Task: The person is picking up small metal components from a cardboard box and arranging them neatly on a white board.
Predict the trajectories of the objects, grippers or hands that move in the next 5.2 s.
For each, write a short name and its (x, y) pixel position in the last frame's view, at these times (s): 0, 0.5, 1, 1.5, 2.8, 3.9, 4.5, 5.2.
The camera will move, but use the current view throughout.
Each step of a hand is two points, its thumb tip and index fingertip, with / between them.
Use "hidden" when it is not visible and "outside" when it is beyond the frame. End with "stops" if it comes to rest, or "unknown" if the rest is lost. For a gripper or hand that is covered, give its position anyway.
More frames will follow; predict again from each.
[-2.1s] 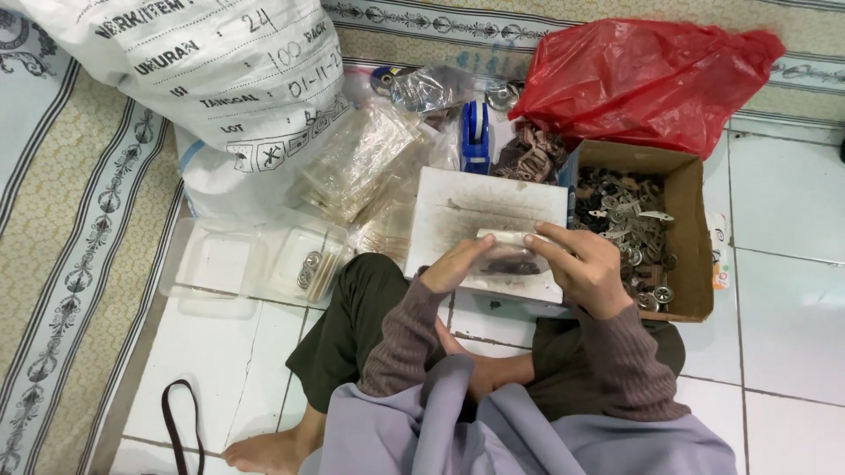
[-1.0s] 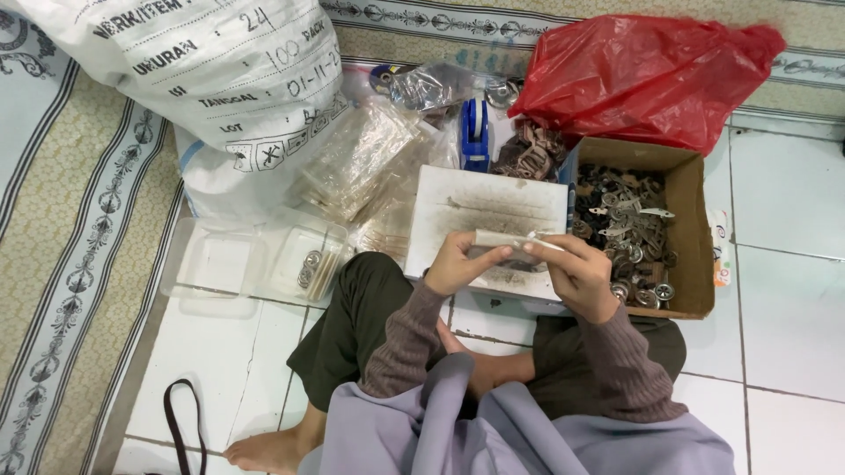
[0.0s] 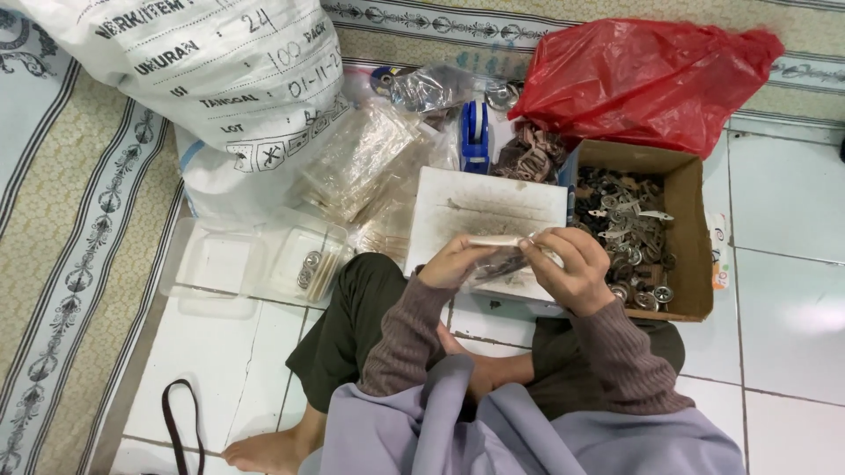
small clear packet of metal parts with a white header: (500, 257) (505, 260) (510, 265) (508, 262) (505, 262) (530, 234) (509, 248) (496, 244)
left hand: (494, 241)/(506, 252) (496, 252)/(507, 246) (496, 243)/(494, 237) (509, 244)/(509, 245) (498, 240)/(499, 243) (482, 226)/(485, 207) (492, 219)/(494, 242) (496, 229)/(491, 230)
right hand: (531, 236)/(523, 245) (525, 248)/(519, 209) (530, 243)/(523, 239) (529, 242)/(525, 229) (526, 246)/(520, 247) (554, 216)/(551, 219) (530, 235)/(526, 237) (502, 225)/(500, 225)

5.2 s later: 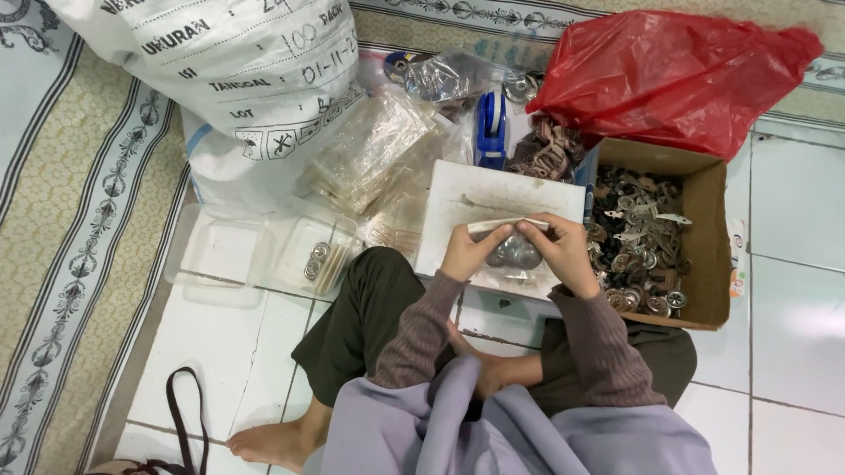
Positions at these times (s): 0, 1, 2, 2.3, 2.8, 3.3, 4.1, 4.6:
small clear packet of metal parts with a white header: (512, 245) (471, 225) (472, 230) (471, 229) (468, 227) (465, 225) (505, 236) (514, 236)
left hand: (513, 230)/(508, 230) (464, 218)/(466, 222) (465, 224)/(465, 225) (465, 223)/(465, 224) (462, 222)/(462, 223) (462, 215)/(460, 221) (505, 226)/(503, 234) (513, 224)/(515, 239)
right hand: (520, 226)/(518, 226) (503, 148)/(510, 152) (504, 164)/(510, 168) (495, 166)/(499, 170) (504, 167)/(501, 172) (524, 219)/(527, 218) (516, 239)/(514, 239) (522, 235)/(521, 233)

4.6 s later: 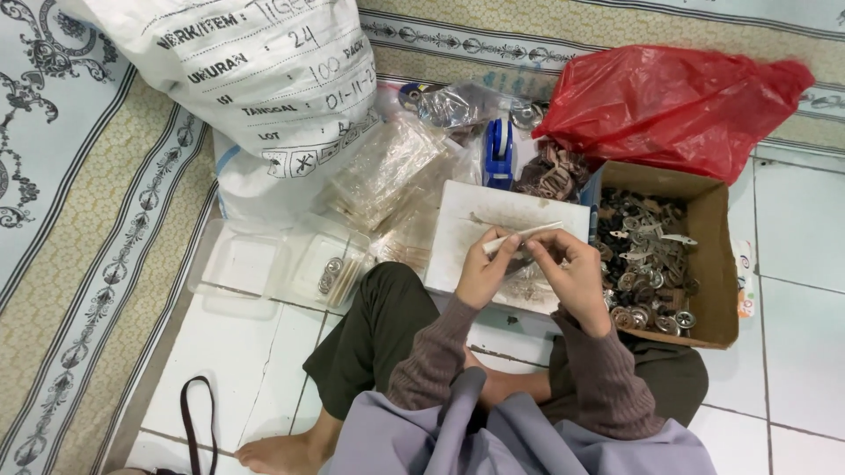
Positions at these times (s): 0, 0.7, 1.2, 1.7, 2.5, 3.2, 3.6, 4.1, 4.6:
small clear packet of metal parts with a white header: (520, 247) (522, 248) (530, 261) (534, 266) (523, 251) (418, 252) (322, 257) (320, 268) (323, 264)
left hand: (519, 235)/(521, 249) (513, 236)/(515, 255) (519, 239)/(521, 261) (543, 267)/(528, 265) (511, 235)/(510, 236) (404, 256)/(403, 250) (320, 269)/(315, 267) (319, 284)/(316, 283) (318, 273)/(316, 266)
right hand: (527, 246)/(526, 244) (527, 245)/(550, 261) (523, 286)/(539, 223) (537, 245)/(536, 248) (547, 227)/(542, 229) (437, 245)/(434, 239) (339, 240)/(336, 240) (329, 252)/(325, 254) (353, 256)/(346, 251)

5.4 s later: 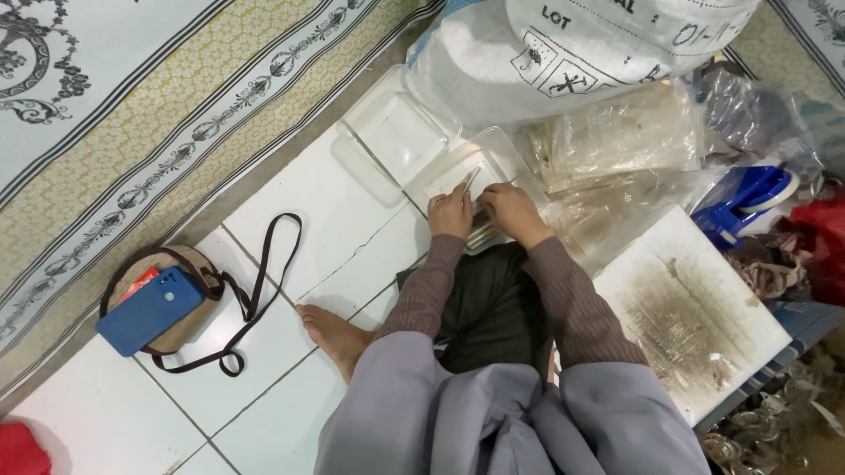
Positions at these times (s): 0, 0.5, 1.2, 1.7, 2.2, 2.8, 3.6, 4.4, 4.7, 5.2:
small clear packet of metal parts with a white header: (473, 189) (481, 200) (486, 206) (480, 211) (480, 208) (482, 204) (482, 221) stops
left hand: (466, 192)/(464, 186) (469, 204)/(473, 195) (466, 223)/(471, 212) (486, 234)/(471, 195) (499, 242)/(464, 203) (507, 235)/(468, 200) (494, 221)/(479, 181) (696, 322)/(700, 298) (731, 313)/(741, 292) (745, 311)/(746, 295)
right hand: (488, 206)/(479, 201) (493, 213)/(489, 214) (512, 210)/(496, 191) (505, 209)/(491, 192) (496, 166)/(495, 185) (506, 161)/(497, 175) (501, 225)/(513, 195) (741, 330)/(740, 321) (783, 305)/(790, 301) (752, 288)/(765, 286)

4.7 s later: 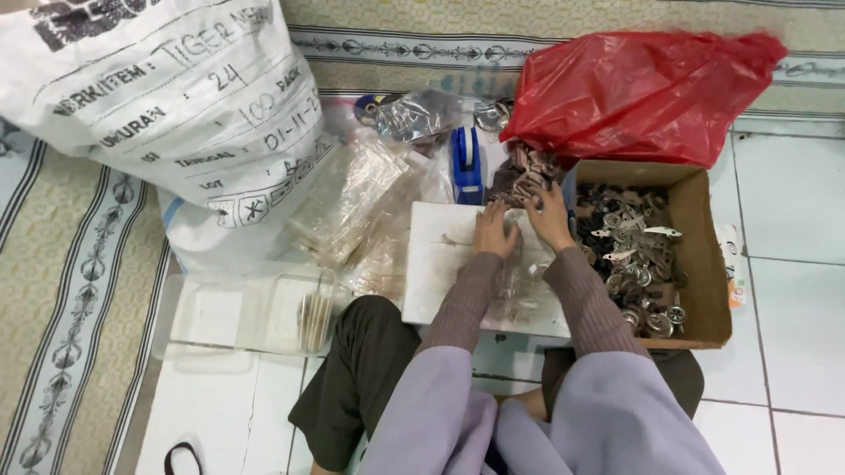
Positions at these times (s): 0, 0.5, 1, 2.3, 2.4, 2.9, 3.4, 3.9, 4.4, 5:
pink and brown patterned cloth: (527, 177) (528, 176) (502, 220) (488, 299) (480, 294) (499, 303) (508, 296) (503, 304) (507, 304) (514, 306)
left hand: (515, 225)/(508, 207) (514, 218)/(508, 208) (498, 259)/(487, 242) (472, 282)/(465, 295) (460, 282)/(453, 296) (459, 298)/(472, 297) (501, 299)/(501, 302) (485, 290)/(496, 309) (483, 272)/(486, 298) (503, 303)/(512, 329)
right hand: (525, 196)/(533, 189) (519, 196)/(530, 186) (503, 274)/(505, 264) (514, 307)/(505, 295) (522, 302)/(516, 275) (603, 298)/(523, 288) (589, 299)/(505, 291) (555, 314)/(490, 304) (581, 312)/(507, 300) (587, 314)/(507, 306)

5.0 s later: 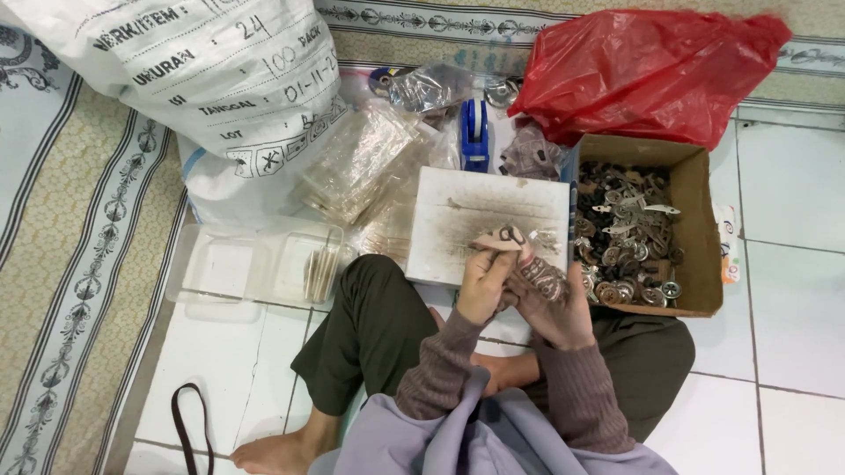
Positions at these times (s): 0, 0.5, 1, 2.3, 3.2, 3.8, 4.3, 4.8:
pink and brown patterned cloth: (519, 263) (510, 267) (496, 250) (499, 245) (490, 237) (488, 246) (499, 240) (497, 242)
left hand: (510, 250)/(518, 276) (490, 227)/(505, 249) (457, 244)/(484, 230) (469, 237)/(501, 256) (471, 257)/(495, 245) (451, 247)/(478, 264) (480, 249)/(493, 268) (474, 257)/(494, 245)
right hand: (589, 263)/(514, 254) (585, 264)/(510, 260) (528, 257)/(539, 223) (610, 280)/(577, 226) (496, 295)/(487, 263) (539, 274)/(540, 260) (503, 267)/(505, 256) (502, 273)/(522, 247)

